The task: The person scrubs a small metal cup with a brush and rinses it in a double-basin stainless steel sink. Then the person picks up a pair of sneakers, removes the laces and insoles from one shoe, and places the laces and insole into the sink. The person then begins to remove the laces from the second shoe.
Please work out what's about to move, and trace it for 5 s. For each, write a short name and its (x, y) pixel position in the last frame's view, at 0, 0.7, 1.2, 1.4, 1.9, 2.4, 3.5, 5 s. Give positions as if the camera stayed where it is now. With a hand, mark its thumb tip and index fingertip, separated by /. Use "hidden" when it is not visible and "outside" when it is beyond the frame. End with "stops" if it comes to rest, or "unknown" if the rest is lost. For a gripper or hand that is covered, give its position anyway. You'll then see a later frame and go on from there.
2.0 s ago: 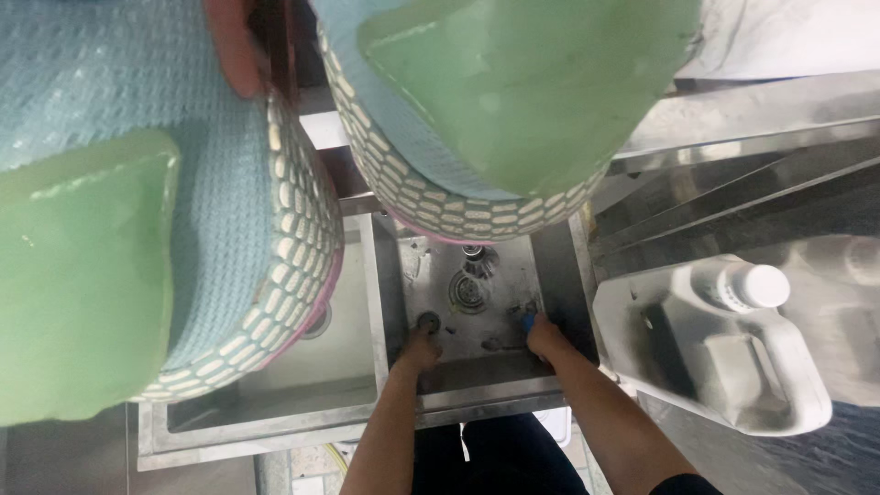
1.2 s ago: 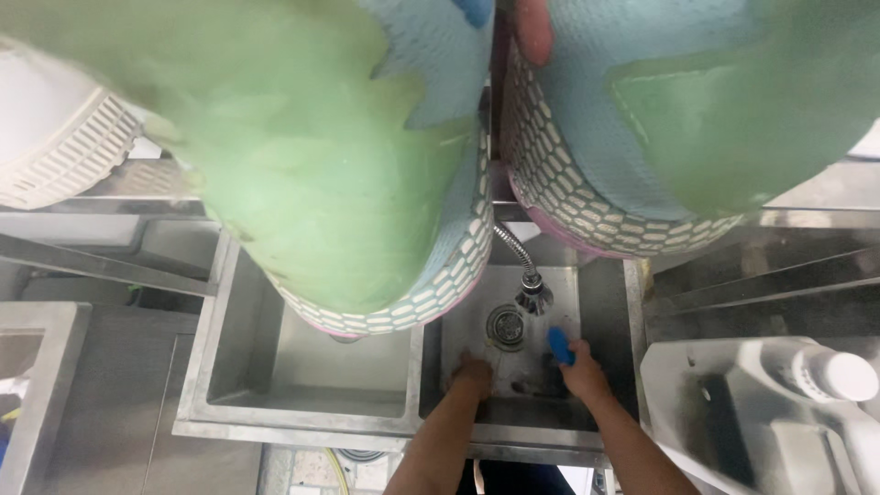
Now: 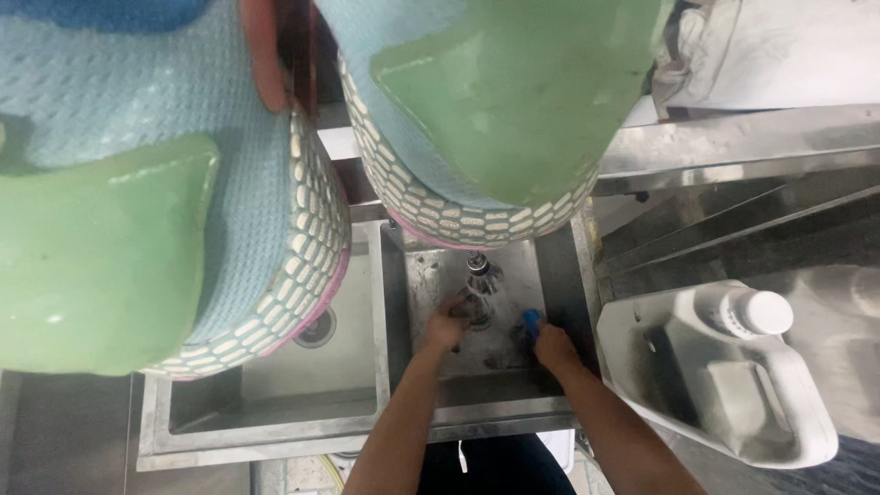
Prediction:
blue scrub brush with white bristles: (531, 323) (524, 338) (525, 338) (526, 336) (519, 342) (516, 364) (524, 362) (524, 362)
small round metal drain cover: (463, 308) (443, 370) (442, 363) (444, 372) (441, 374) (438, 365) hidden (461, 373)
flexible metal faucet with spray head: (478, 268) (478, 268) (478, 268) (478, 268) (478, 268) (478, 268) (394, 374) (310, 359)
left hand: (466, 323)/(461, 302) (455, 370)/(453, 362) (448, 363)/(444, 350) (444, 366)/(440, 354) (444, 368)/(436, 357) (444, 365)/(437, 357) (310, 412)/(313, 398) (321, 362)/(318, 351)
right hand: (541, 335)/(537, 326) (533, 343)/(525, 333) (533, 352)/(530, 348) (532, 341)/(536, 352) (526, 360)/(517, 343) (517, 380)/(525, 351) (395, 382)/(387, 363) (301, 393)/(317, 365)

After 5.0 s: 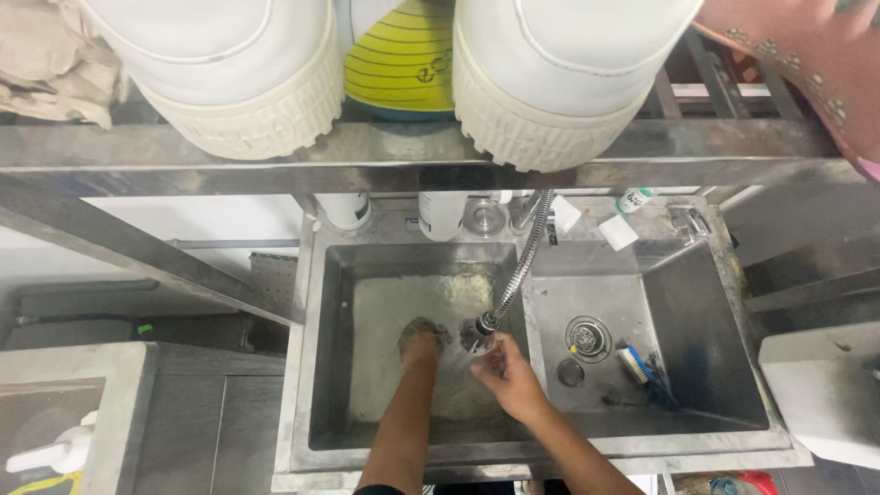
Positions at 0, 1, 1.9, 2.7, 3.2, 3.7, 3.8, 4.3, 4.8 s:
small dark metal cup: (424, 322) (424, 322) (424, 322) (422, 355) (443, 360) (499, 358) (519, 361) (579, 381) (573, 392)
flexible metal faucet with spray head: (480, 330) (480, 330) (480, 330) (480, 330) (480, 330) (476, 334) (482, 338) (493, 318) (517, 308)
left hand: (434, 350)/(427, 339) (432, 336)/(426, 339) (398, 372)/(387, 364) (342, 412)/(327, 401) (348, 408)/(340, 395) (455, 374)/(443, 332) (491, 371)/(474, 320) (518, 326)/(511, 317) (543, 309)/(537, 302)
right hand: (472, 368)/(485, 341) (486, 359)/(471, 364) (443, 377)/(445, 347) (419, 352)/(420, 349) (435, 362)/(443, 351) (515, 363)/(510, 350) (540, 364)/(533, 352) (586, 378)/(584, 369) (566, 401)/(571, 393)

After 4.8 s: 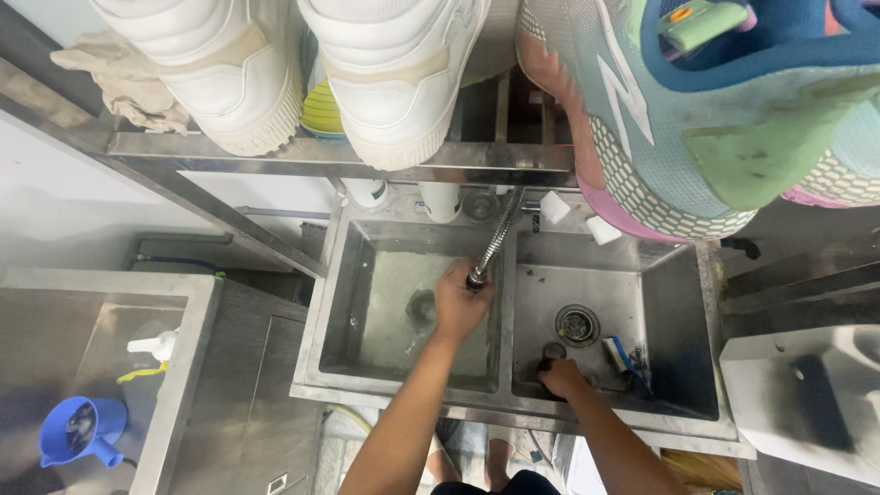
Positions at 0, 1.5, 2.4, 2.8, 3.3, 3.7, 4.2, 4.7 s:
blue scrub brush with white bristles: (617, 355) (635, 338) (657, 308) (662, 326) (663, 326) (662, 331) (647, 335) (657, 321)
small dark metal cup: (546, 368) (575, 341) stops
flexible metal faucet with spray head: (476, 279) (626, 266) (619, 251) (638, 245) (639, 247) (636, 248) (632, 249) (595, 284)
left hand: (485, 279)/(480, 272) (636, 291)/(629, 257) (639, 279)/(628, 238) (666, 269)/(661, 233) (664, 270)/(655, 242) (665, 275)/(656, 240) (659, 278)/(651, 244) (593, 291)/(586, 275)
right hand: (531, 372)/(539, 367) (658, 376)/(655, 369) (677, 324)/(676, 315) (666, 335)/(665, 343) (668, 344)/(663, 347) (661, 341)/(664, 343) (660, 336)/(668, 337) (671, 329)/(673, 323)

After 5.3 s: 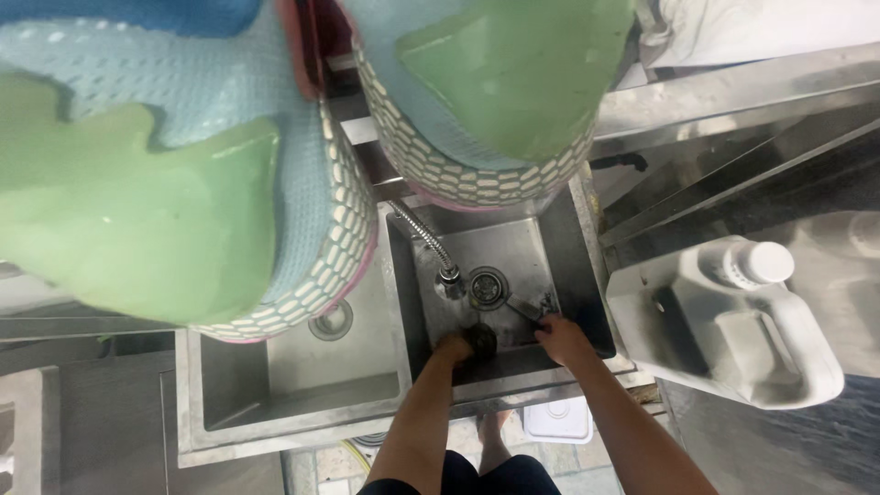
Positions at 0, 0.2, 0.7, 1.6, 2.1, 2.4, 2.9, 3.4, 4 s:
blue scrub brush with white bristles: (527, 313) (537, 324) (537, 324) (485, 362) (333, 425) (337, 414) (344, 397) (333, 401) (299, 427)
small dark metal cup: (478, 340) (489, 329) (460, 327) (373, 383) (353, 425) (370, 401) (345, 393) (322, 403) (304, 401)
left hand: (471, 350)/(471, 343) (472, 328)/(471, 328) (448, 310)/(455, 299) (340, 378)/(371, 352) (319, 410)/(344, 377) (329, 391)/(351, 367) (313, 381)/(330, 355) (292, 401)/(312, 369) (252, 400)/(315, 359)
right hand: (534, 337)/(540, 326) (510, 327)/(517, 315) (471, 315)/(462, 316) (504, 383)/(485, 350) (348, 450)/(332, 418) (380, 417)/(371, 397) (362, 422)/(343, 392) (341, 421)/(329, 393) (320, 455)/(300, 427)

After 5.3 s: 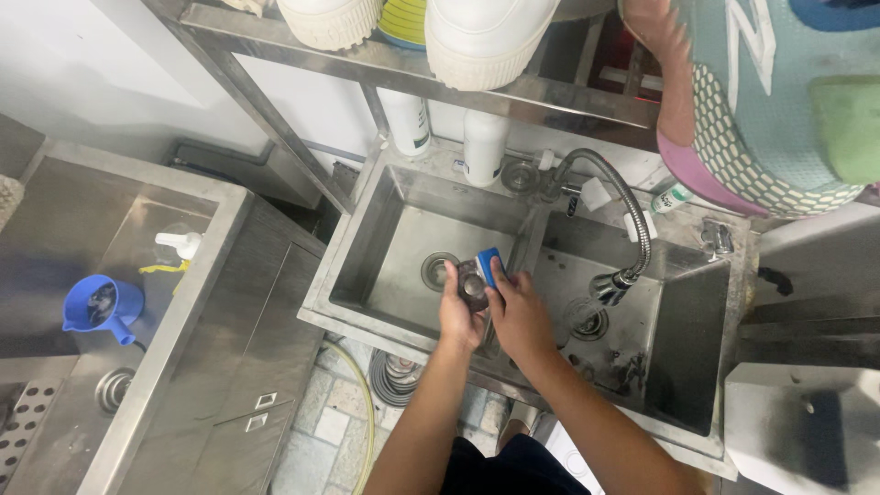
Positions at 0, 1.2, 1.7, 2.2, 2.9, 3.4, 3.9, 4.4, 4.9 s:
blue scrub brush with white bristles: (488, 267) (485, 280) (477, 295) (544, 302) (614, 333) (593, 357) (596, 358) (594, 363) (589, 369)
small dark metal cup: (472, 286) hidden (466, 274) (518, 293) (592, 290) (578, 307) (583, 303) (585, 299) (570, 295)
left hand: (441, 263)/(472, 261) (454, 256)/(503, 256) (438, 258)/(467, 250) (500, 273)/(520, 271) (585, 281)/(590, 268) (571, 297)/(565, 292) (573, 283)/(586, 287) (567, 275)/(592, 277) (566, 272)/(563, 277)
right hand: (485, 300)/(490, 267) (495, 302)/(493, 269) (489, 318)/(481, 285) (555, 321)/(560, 291) (627, 341)/(622, 335) (615, 363)/(609, 345) (608, 356)/(603, 354) (606, 364)/(601, 362) (614, 386)/(609, 378)

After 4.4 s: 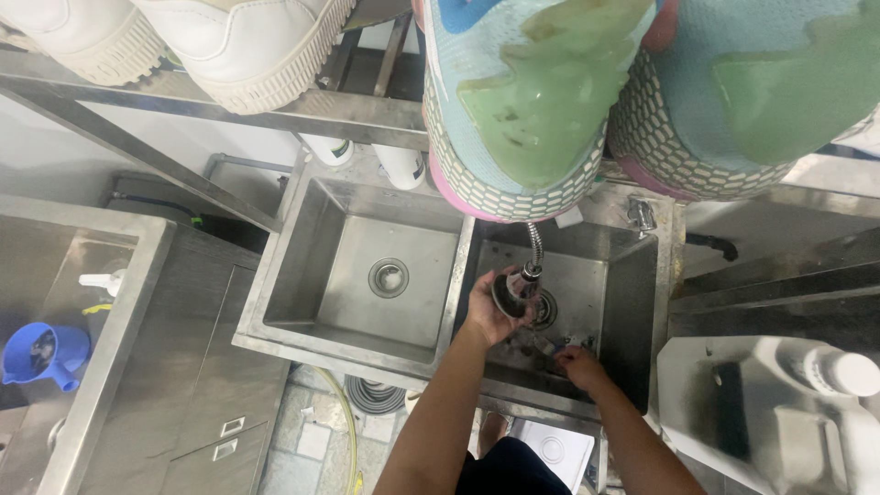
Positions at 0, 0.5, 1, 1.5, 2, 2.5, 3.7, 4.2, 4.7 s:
small dark metal cup: (512, 294) (503, 290) (483, 287) (412, 308) (335, 325) (264, 321) (226, 335) (247, 319) (269, 311)
flexible metal faucet with spray head: (527, 278) (527, 278) (527, 278) (536, 281) (500, 304) (335, 276) (291, 209) (275, 223) (307, 253)
left hand: (492, 273)/(517, 271) (493, 269)/(497, 273) (488, 285)/(478, 268) (393, 303)/(412, 291) (357, 326)/(319, 312) (284, 335)/(249, 301) (251, 341)/(217, 317) (271, 328)/(231, 302) (288, 327)/(258, 290)
right hand: (552, 353)/(549, 352) (562, 374)/(559, 366) (537, 297)/(532, 307) (529, 263)/(524, 269) (559, 272)/(540, 258) (387, 281)/(381, 258) (325, 216)/(334, 198) (310, 237)/(312, 226) (332, 277)/(341, 261)

